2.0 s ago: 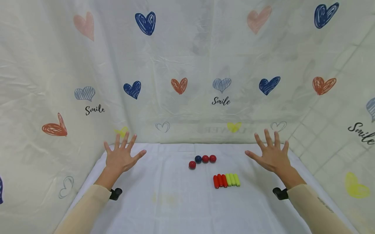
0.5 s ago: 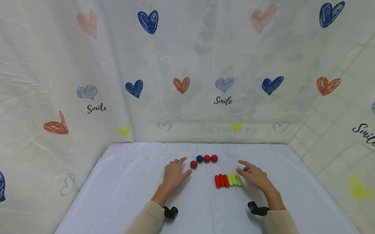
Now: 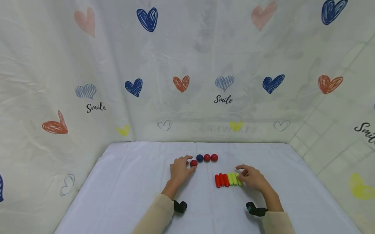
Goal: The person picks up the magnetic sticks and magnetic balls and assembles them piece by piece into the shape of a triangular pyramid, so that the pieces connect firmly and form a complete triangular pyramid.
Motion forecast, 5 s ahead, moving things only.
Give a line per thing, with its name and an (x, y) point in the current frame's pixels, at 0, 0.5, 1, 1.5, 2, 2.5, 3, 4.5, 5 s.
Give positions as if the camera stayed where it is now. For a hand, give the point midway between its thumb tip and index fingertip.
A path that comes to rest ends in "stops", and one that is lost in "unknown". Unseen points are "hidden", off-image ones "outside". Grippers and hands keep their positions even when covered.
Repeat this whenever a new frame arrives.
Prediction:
red magnetic ball: (194, 164) (194, 163) (191, 166) (189, 169) (187, 169) (187, 167) (188, 166) (183, 173) (179, 172)
yellow magnetic stick: (239, 179) (241, 177) (241, 174) (241, 172) (232, 168) (213, 166) (202, 166) (193, 172) (189, 172)
left hand: (199, 163) (200, 164) (197, 167) (195, 169) (193, 170) (193, 168) (195, 167) (193, 175) (189, 174)
right hand: (242, 174) (245, 175) (245, 174) (245, 169) (238, 164) (222, 165) (210, 165) (208, 167) (223, 159)

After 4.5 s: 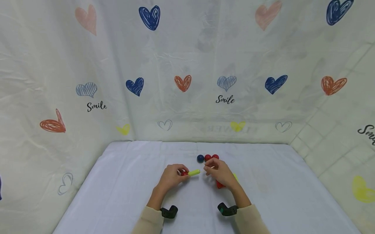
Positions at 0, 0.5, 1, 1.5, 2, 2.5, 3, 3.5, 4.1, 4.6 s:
red magnetic ball: (216, 157) (216, 157) (216, 157) (215, 158) (217, 158) (215, 159) (205, 166) (197, 170) (196, 169) (193, 170)
yellow magnetic stick: (194, 172) (190, 172) (188, 171) (187, 171) (187, 171) (187, 171) (187, 170) (187, 171) stops
left hand: (194, 176) (190, 175) (188, 174) (187, 173) (187, 173) (187, 173) (187, 173) (187, 173) (188, 176) (189, 176)
right hand: (209, 167) (225, 159) (224, 155) (219, 157) (221, 158) (219, 159) (208, 166) (201, 170) stops

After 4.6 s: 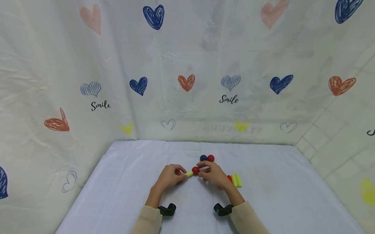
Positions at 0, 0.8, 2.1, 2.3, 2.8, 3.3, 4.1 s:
red magnetic ball: (181, 177) (180, 183) stops
red magnetic ball: (196, 170) (193, 168) (188, 165) stops
yellow magnetic stick: (238, 180) (238, 180) (241, 176) (241, 176) (240, 173) (225, 171) (199, 172)
right hand: (203, 170) (234, 159) (248, 178) (247, 179) (246, 174) (230, 172) (205, 173)

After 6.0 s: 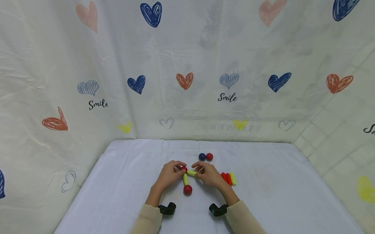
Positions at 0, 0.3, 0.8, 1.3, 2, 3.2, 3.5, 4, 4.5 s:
red magnetic ball: (209, 157) (209, 157) (209, 157) (209, 157) (212, 158) (202, 169) stops
right hand: (198, 173) (203, 168) (215, 158) (214, 155) (216, 159) (206, 170) (203, 173) (204, 173) (220, 165)

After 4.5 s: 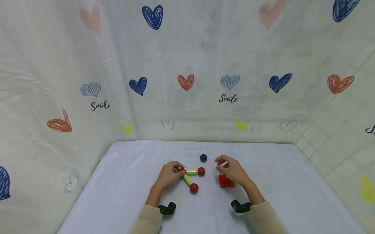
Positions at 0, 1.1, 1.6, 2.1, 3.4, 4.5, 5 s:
yellow magnetic stick: (236, 184) (238, 179) (238, 176) (223, 170) (198, 174) stops
right hand: (221, 165) (242, 176) (241, 173) (227, 167) (202, 172) (207, 171) (213, 163)

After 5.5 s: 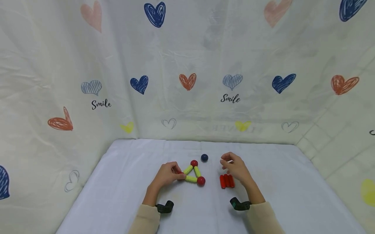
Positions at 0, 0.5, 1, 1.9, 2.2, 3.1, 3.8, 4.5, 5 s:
red magnetic ball: (201, 181) (201, 178) (201, 179) (201, 179) (201, 179) (200, 179) (201, 180) (196, 183) (192, 189)
yellow magnetic stick: (191, 179) (191, 178) (191, 178) (191, 178) (191, 179) (191, 178) (191, 179) (186, 179) (183, 181)
red magnetic stick: (231, 181) (231, 181) (235, 179) (219, 168) (211, 167) (201, 172) (201, 173) (194, 177) (191, 181)
right hand: (226, 160) (235, 177) (238, 177) (224, 166) (216, 165) (204, 171) (204, 173) (222, 168) (231, 177)

